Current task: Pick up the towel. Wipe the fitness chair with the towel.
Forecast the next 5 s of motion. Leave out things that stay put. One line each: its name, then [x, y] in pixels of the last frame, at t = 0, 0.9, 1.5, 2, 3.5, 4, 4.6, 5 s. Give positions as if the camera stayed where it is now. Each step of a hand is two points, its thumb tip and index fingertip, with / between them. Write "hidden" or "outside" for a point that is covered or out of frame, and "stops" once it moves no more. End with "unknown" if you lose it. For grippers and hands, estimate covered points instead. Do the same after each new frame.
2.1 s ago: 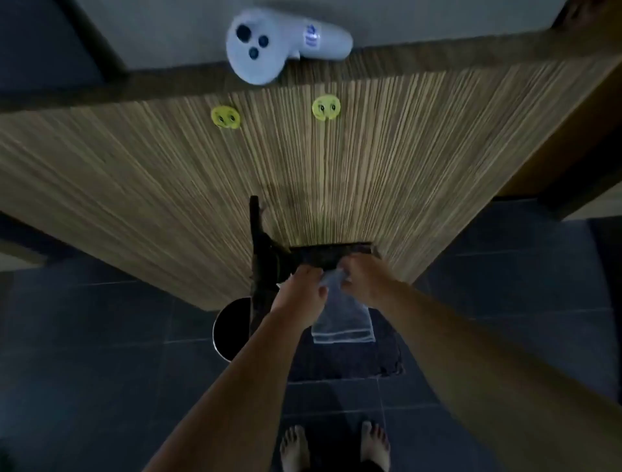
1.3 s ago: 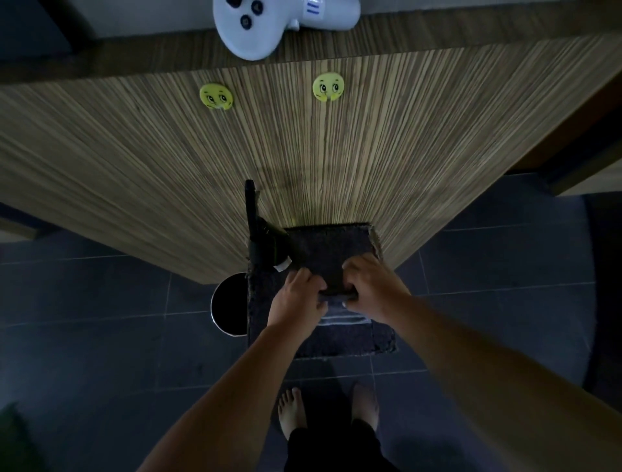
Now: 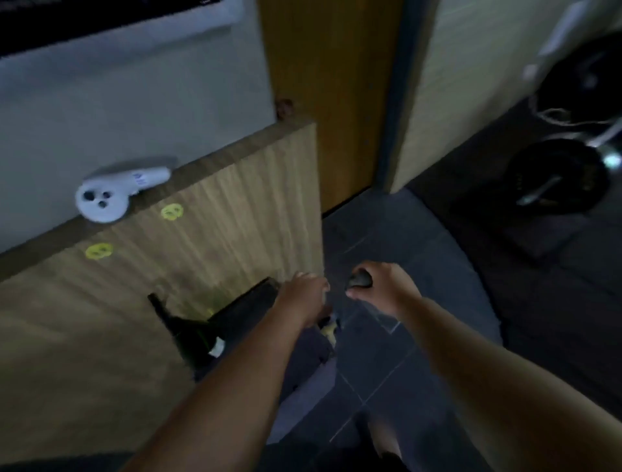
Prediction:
folded grey towel: [374, 300] hidden hidden hidden hidden hidden outside outside

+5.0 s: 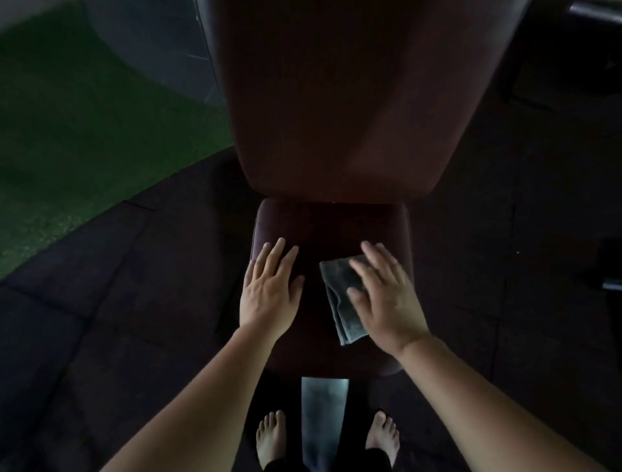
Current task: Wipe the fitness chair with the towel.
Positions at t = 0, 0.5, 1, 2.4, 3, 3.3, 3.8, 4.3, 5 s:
folded grey towel: [348, 296] [371, 238] [372, 237] [376, 295] [353, 329] [363, 245] [315, 237] [282, 238] [272, 246]
left hand: [301, 275]/[292, 245] [296, 279]/[288, 250] [296, 281]/[288, 251] [294, 281]/[285, 251] [294, 281]/[285, 252] [295, 281]/[286, 251] [271, 282]/[256, 249] [249, 304]/[243, 269] [245, 328]/[243, 293]
right hand: [352, 287]/[355, 259] [346, 231]/[361, 204] [345, 230]/[365, 201] [353, 296]/[369, 262] [334, 342]/[340, 299] [339, 245]/[359, 216] [291, 236]/[307, 204] [256, 241]/[263, 209] [250, 252]/[251, 224]

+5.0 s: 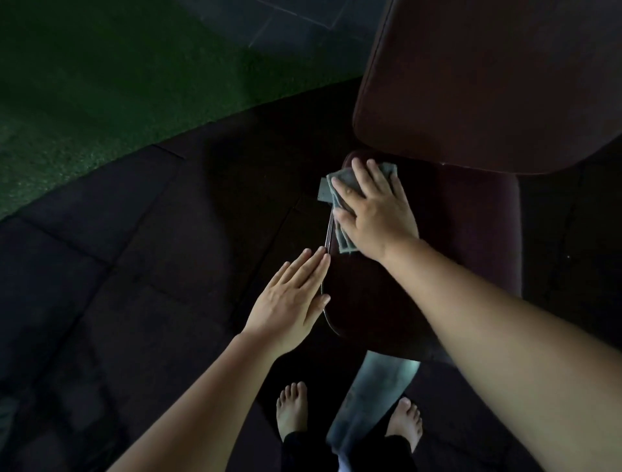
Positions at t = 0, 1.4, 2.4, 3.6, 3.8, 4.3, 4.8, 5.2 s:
folded grey towel: [363, 205] [359, 309] [461, 259] [397, 211] [401, 192] [382, 208] [374, 269] [367, 294]
left hand: [326, 293]/[324, 254] [344, 344]/[323, 292] [355, 341]/[322, 288] [355, 341]/[324, 287] [356, 341]/[324, 287] [354, 343]/[324, 288] [353, 342]/[323, 288] [349, 342]/[324, 287]
right hand: [339, 209]/[339, 177] [339, 328]/[334, 283] [435, 261]/[441, 221] [374, 215]/[380, 176] [372, 186]/[393, 154] [359, 219]/[359, 179] [343, 275]/[353, 232] [348, 307]/[346, 266]

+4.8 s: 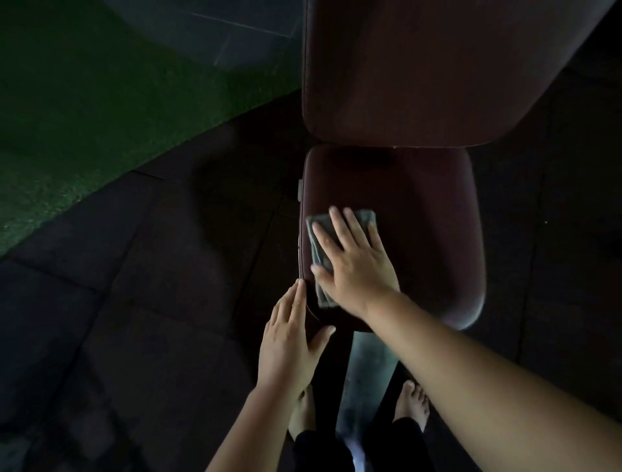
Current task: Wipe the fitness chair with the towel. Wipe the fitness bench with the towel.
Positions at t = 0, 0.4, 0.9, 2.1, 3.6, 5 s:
folded grey towel: [343, 254] [340, 278] [488, 303] hidden outside outside
left hand: [332, 324]/[299, 278] [330, 325]/[299, 277] [417, 318]/[419, 246] unknown
right hand: [315, 263]/[320, 222] [323, 292]/[318, 255] [502, 302]/[494, 255] unknown

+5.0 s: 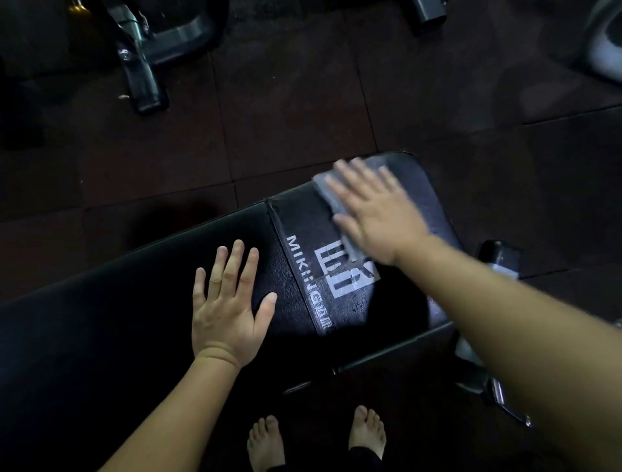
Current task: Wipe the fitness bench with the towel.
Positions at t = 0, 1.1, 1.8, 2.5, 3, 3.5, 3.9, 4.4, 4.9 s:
folded grey towel: [356, 204] [353, 306] [319, 268] [407, 269] [297, 243] [241, 246] [219, 268] [223, 252] [250, 272]
left hand: [268, 293]/[246, 251] [268, 293]/[246, 251] [268, 292]/[246, 251] [268, 294]/[247, 252] [209, 304]/[186, 264] [127, 332]/[106, 292] stops
right hand: [337, 215]/[331, 176] [323, 306]/[319, 268] [296, 270]/[298, 227] [374, 273]/[381, 232] [265, 242]/[277, 202] [213, 253]/[216, 214] [198, 280]/[194, 239] [197, 267]/[194, 224] [224, 279]/[227, 235]

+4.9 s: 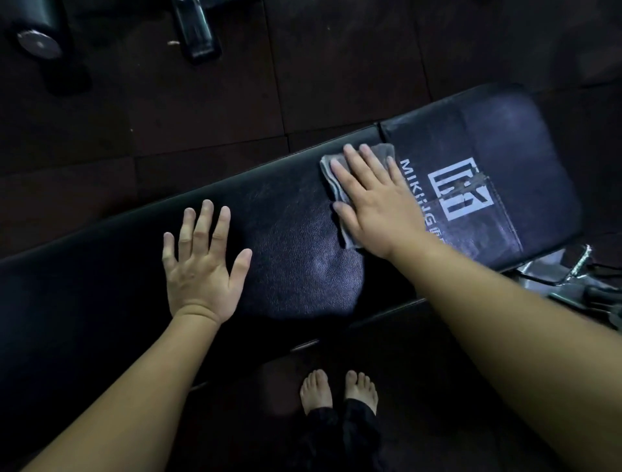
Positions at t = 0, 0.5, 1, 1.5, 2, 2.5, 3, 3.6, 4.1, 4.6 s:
folded grey towel: [364, 195] [369, 226] [349, 205] [321, 183] [283, 202] [296, 215] [301, 269] [275, 301] [338, 263] [256, 219]
left hand: [244, 251]/[219, 211] [244, 251]/[218, 211] [242, 250]/[218, 212] [202, 265]/[188, 222] [140, 281]/[128, 239] stops
right hand: [339, 200]/[341, 158] [342, 227]/[350, 185] [318, 206]/[328, 164] [285, 179]/[298, 141] [251, 201]/[261, 162] [262, 212]/[279, 174] [273, 263]/[291, 223] [242, 296]/[269, 255] [304, 254]/[332, 214] [221, 221]/[238, 175]

